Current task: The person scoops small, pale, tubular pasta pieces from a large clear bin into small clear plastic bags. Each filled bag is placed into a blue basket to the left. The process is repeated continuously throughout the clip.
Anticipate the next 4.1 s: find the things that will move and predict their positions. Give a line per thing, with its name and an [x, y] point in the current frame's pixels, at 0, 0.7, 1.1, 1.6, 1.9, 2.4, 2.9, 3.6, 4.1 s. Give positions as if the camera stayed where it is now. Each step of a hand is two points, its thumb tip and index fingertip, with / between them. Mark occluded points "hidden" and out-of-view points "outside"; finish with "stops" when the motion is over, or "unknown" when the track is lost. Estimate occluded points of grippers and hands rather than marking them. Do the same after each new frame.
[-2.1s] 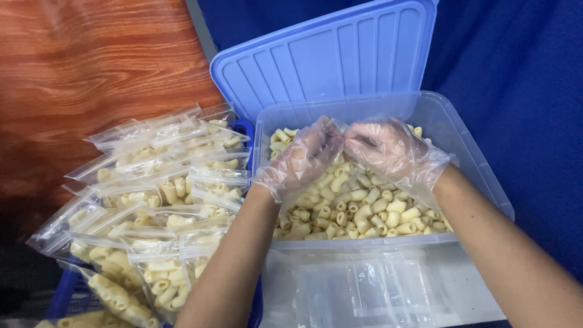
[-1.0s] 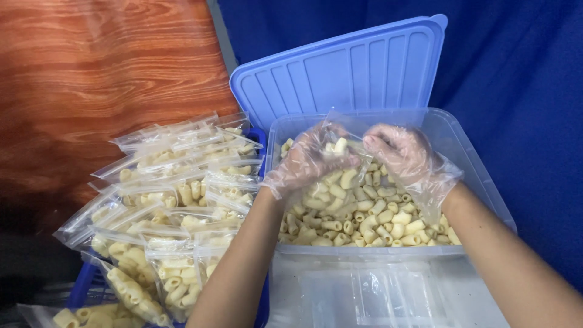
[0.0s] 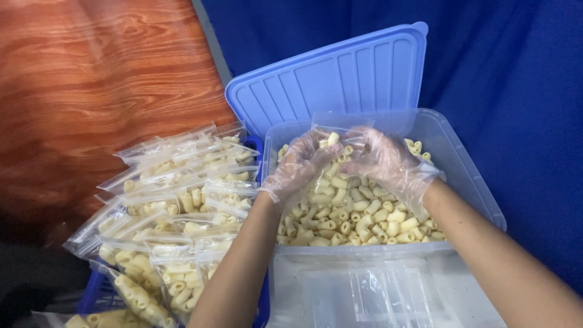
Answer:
small clear zip bag of pasta: [335, 157] [339, 156] [321, 173] [260, 152] [234, 181] [234, 219] [238, 221] [233, 215] [233, 215]
left hand: [351, 148]/[350, 138] [341, 185]/[329, 162] [302, 179]/[299, 170] [237, 231]/[232, 207] [232, 233]/[224, 230] [226, 232]/[213, 205] [223, 224]/[229, 195] [341, 190]/[336, 161] [347, 187]/[353, 175]
right hand: [337, 169]/[346, 134] [337, 164]/[344, 133] [331, 182]/[332, 153] [273, 167]/[276, 127] [245, 197]/[253, 140] [251, 209]/[246, 198] [253, 220]/[240, 202] [314, 216]/[318, 194] [338, 199]/[351, 183]

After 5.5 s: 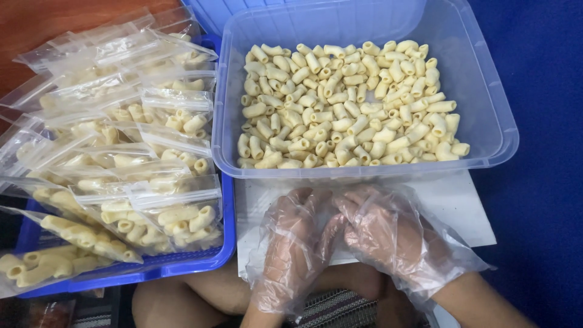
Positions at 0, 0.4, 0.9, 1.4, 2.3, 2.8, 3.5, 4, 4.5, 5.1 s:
small clear zip bag: [335, 223] [334, 220] [372, 39] [400, 40] [361, 57] [371, 41] [360, 57] [367, 52] [359, 56] [365, 67]
left hand: [339, 218]/[321, 189] [319, 215]/[322, 194] [373, 53]/outside [422, 12]/outside [386, 78]/outside [359, 80]/outside [367, 50]/[366, 34] [384, 39]/[372, 50] [371, 50]/[363, 50] [368, 63]/[367, 47]
right hand: [347, 236]/[340, 200] [353, 200]/[338, 187] outside [386, 12]/outside [375, 32]/[374, 36] [388, 26]/[385, 31] [389, 72]/[372, 48] [384, 55]/[373, 30] [373, 52]/[361, 30] [376, 62]/[369, 32]

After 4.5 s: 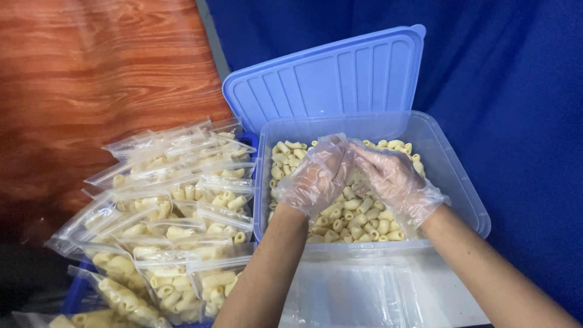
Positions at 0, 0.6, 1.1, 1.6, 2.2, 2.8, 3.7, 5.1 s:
small clear zip bag: [346, 161] [351, 166] [342, 156] [357, 172] [353, 177] [350, 177] [350, 172] [351, 170]
left hand: [354, 158]/[349, 156] [353, 162]/[352, 150] [361, 154]/[358, 155] [379, 193]/[362, 155] [360, 199]/[348, 160] [358, 194]/[348, 154] [359, 201]/[345, 152] [355, 197]/[342, 148]
right hand: [356, 161]/[347, 146] [358, 166]/[353, 147] [356, 164]/[352, 146] [371, 166]/[364, 165] [362, 174]/[355, 166] [360, 171]/[352, 169] stops

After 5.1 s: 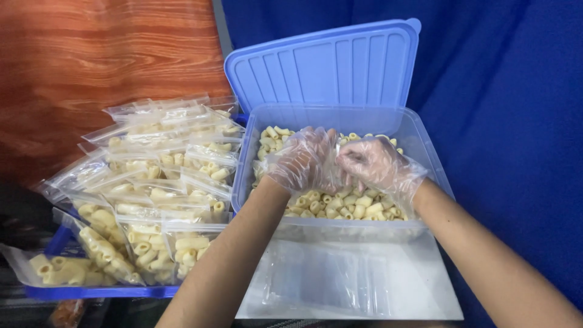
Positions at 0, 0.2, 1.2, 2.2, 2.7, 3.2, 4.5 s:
small clear zip bag: [334, 166] [333, 165] [330, 159] [331, 157] [311, 143] [307, 133] [327, 164]
left hand: [337, 193]/[329, 144] [337, 187]/[330, 149] [341, 177]/[329, 166] [332, 175]/[321, 180] [330, 165]/[321, 170] [316, 159]/[304, 163] [340, 174]/[329, 139]
right hand: [342, 162]/[334, 165] [337, 171]/[334, 166] [331, 167]/[341, 178] [341, 170]/[360, 171] [330, 171]/[324, 164] [328, 167]/[318, 161] [320, 196]/[322, 163]

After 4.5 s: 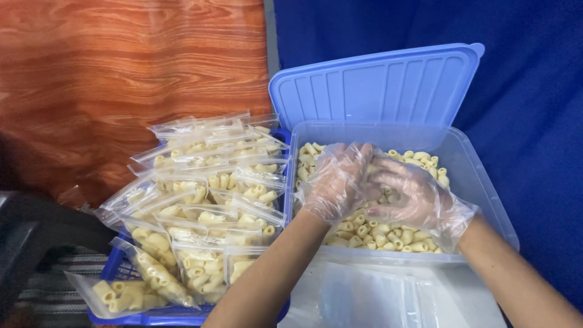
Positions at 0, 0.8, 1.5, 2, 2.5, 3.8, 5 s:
small clear zip bag: [369, 178] [361, 172] [365, 168] [364, 169] [370, 172] [364, 164] [373, 170]
handful of pale pasta tubes: hidden [380, 192] [394, 149] [388, 158] [384, 158] [366, 159] [373, 179]
left hand: [383, 188]/[370, 152] [382, 191]/[366, 135] [383, 184]/[359, 148] [384, 188]/[362, 155] [392, 188]/[371, 152] [388, 175]/[363, 147] [376, 169]/[381, 163]
right hand: [362, 211]/[365, 178] [372, 211]/[370, 188] [391, 154]/[394, 140] [374, 168]/[374, 151] [387, 162]/[382, 132] [373, 173]/[375, 147] [381, 172]/[376, 166]

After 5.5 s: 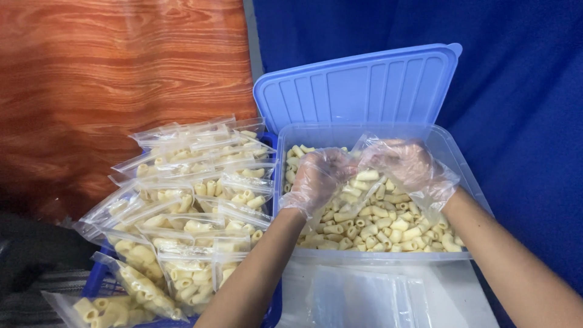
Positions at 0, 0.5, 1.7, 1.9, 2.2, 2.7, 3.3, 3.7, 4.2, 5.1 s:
small clear zip bag: [361, 173] [362, 167] [353, 162] [352, 167] [354, 162] [348, 167] [332, 170] [340, 173] [342, 169] [344, 175]
handful of pale pasta tubes: [363, 179] [365, 171] [356, 164] [355, 172] [355, 165] hidden hidden hidden hidden hidden
handful of pale pasta tubes: hidden hidden hidden hidden hidden hidden hidden [361, 191] [377, 130] [362, 140]
left hand: [359, 170]/[357, 165] [368, 187]/[361, 169] [344, 161]/[345, 166] [342, 162]/[344, 167] [339, 158]/[338, 165] [373, 184]/[346, 135] [356, 158]/[333, 123] [353, 157]/[337, 128] [362, 175]/[342, 127] [359, 169]/[353, 129]
right hand: [368, 163]/[364, 158] [372, 148]/[368, 146] [362, 154]/[367, 149] [363, 165]/[366, 163] [373, 146]/[371, 150] [357, 168]/[356, 161] [371, 149]/[369, 142] [356, 206]/[352, 186] [366, 141]/[374, 127] [363, 145]/[364, 135]

